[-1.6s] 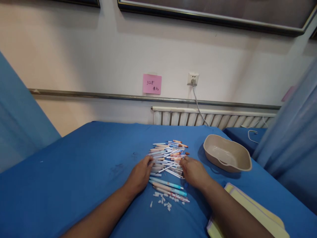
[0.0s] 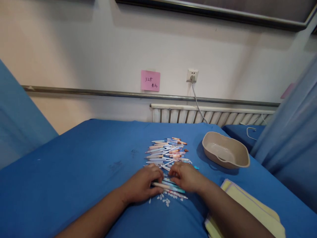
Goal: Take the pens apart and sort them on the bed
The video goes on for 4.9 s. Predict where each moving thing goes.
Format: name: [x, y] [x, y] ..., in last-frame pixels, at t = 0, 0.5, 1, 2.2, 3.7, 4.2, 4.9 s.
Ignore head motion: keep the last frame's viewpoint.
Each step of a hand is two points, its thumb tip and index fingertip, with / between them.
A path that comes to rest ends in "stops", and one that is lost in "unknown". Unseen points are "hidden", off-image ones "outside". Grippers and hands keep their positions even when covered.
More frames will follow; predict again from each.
light blue pen: [169, 180] [164, 171] [164, 172] [168, 174] hidden hidden hidden
peach and teal pen: [169, 187] [169, 187] [169, 187] [169, 187] [172, 187] [165, 174] [165, 173]
left hand: [165, 190]/[163, 187] [159, 173]/[164, 170] [159, 169]/[160, 168] [165, 176]/[167, 175] [166, 186]/[165, 187] [163, 176]/[165, 173] [163, 177]/[165, 163]
right hand: [172, 179]/[171, 177] [173, 175]/[171, 174] [171, 174]/[167, 173] [172, 180]/[163, 165] [171, 168]/[170, 169] [169, 176]/[168, 179] [170, 176]/[168, 174]

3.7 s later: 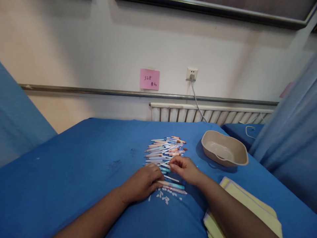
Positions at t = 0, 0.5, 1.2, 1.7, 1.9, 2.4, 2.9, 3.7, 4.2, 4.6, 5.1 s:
peach and teal pen: [170, 184] [164, 172] [164, 171] [166, 172] [163, 171] stops
light blue pen: hidden [166, 182] [166, 182] [166, 182] [166, 182] [166, 182] [166, 182] [162, 179] [162, 171] [162, 170] [163, 165]
left hand: [165, 184]/[164, 185] [162, 174]/[164, 172] [162, 175]/[164, 161] [160, 171]/[165, 165] [157, 166]/[160, 161] [155, 163]/[157, 160] [156, 165]/[157, 168] [157, 168]/[161, 167] [162, 175]/[164, 167] [161, 175]/[164, 161] [155, 163]/[157, 159]
right hand: [170, 166]/[169, 168] [168, 175]/[167, 177] [169, 174]/[167, 173] [169, 176]/[168, 174] [169, 174]/[169, 173] [174, 168]/[175, 170] [174, 170]/[175, 171] [169, 181]/[167, 180] [169, 173]/[169, 174] [170, 173]/[169, 173] [175, 168]/[174, 167]

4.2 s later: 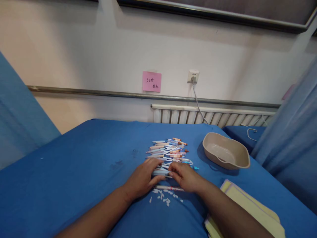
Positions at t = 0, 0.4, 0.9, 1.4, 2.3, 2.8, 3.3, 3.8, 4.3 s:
pink patterned pen: [169, 188] [169, 188] [169, 188] [169, 188] [168, 187] [167, 174] stops
left hand: [164, 176]/[165, 168] [162, 176]/[165, 163] [156, 164]/[159, 160] [160, 170]/[162, 165] [159, 179]/[158, 175] [162, 177]/[163, 174] [163, 177]/[165, 166] stops
right hand: [171, 175]/[170, 175] [172, 175]/[170, 175] [176, 170]/[175, 169] [173, 174]/[170, 173] [173, 185]/[173, 181] [173, 178]/[169, 177] [170, 178]/[171, 178] [171, 176]/[170, 176] [170, 175]/[171, 176]

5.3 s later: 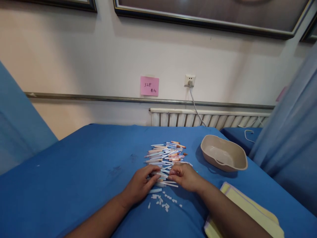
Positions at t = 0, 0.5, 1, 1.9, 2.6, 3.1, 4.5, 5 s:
pink patterned pen: [165, 175] [176, 179] [176, 197] stops
left hand: [159, 176]/[162, 172] [153, 172]/[155, 167] [157, 178]/[161, 173] [169, 204]/[170, 201] [148, 180]/[148, 184] [152, 185]/[157, 183] [144, 174]/[147, 172] [148, 182]/[152, 182]
right hand: [169, 178]/[173, 180] [176, 184]/[175, 181] [178, 162]/[178, 165] [178, 163]/[178, 166] [171, 181]/[170, 182] [172, 193]/[172, 192] [175, 167]/[178, 170] [177, 175]/[170, 175]

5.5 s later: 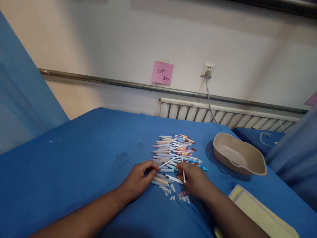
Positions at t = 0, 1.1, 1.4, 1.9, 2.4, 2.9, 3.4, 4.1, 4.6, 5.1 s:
white pen refill: [184, 172] [183, 175] [185, 170] [185, 167] [176, 168] hidden hidden hidden hidden hidden
left hand: [156, 171]/[160, 172] [166, 178]/[166, 179] [162, 172]/[158, 171] [163, 174]/[159, 173] [161, 171]/[161, 175] [165, 190]/[167, 182] [169, 179]/[161, 181] [142, 111]/[153, 137] [144, 110]/[153, 135] [165, 128]/[163, 142]
right hand: [181, 177]/[176, 171] [174, 172]/[170, 170] [187, 162]/[174, 169] [178, 166]/[179, 169] [183, 159]/[185, 163] [192, 203]/[191, 183] [183, 179]/[189, 177] [256, 118]/[227, 136] [238, 117]/[218, 136] [221, 120]/[201, 136]

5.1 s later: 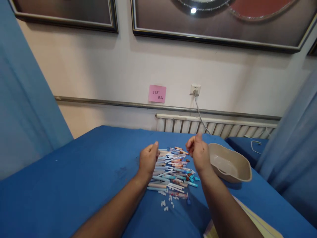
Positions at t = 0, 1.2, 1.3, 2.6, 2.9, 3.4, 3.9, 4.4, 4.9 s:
white pen refill: hidden [174, 183] [173, 179] [173, 179] [176, 178] [176, 177] stops
left hand: [158, 142]/[157, 154] [158, 177]/[154, 182] [158, 177]/[154, 183] [164, 186]/[163, 192] [151, 169]/[151, 178] [159, 187]/[162, 189] [161, 192]/[160, 196] [159, 194]/[160, 194] [158, 199]/[160, 197]
right hand: [199, 134]/[187, 148] [180, 187]/[179, 187] [179, 187]/[179, 187] [173, 176]/[174, 179] [178, 170]/[177, 176] [178, 170]/[177, 176] [178, 169]/[178, 175] [178, 169]/[178, 174] [180, 168]/[178, 174]

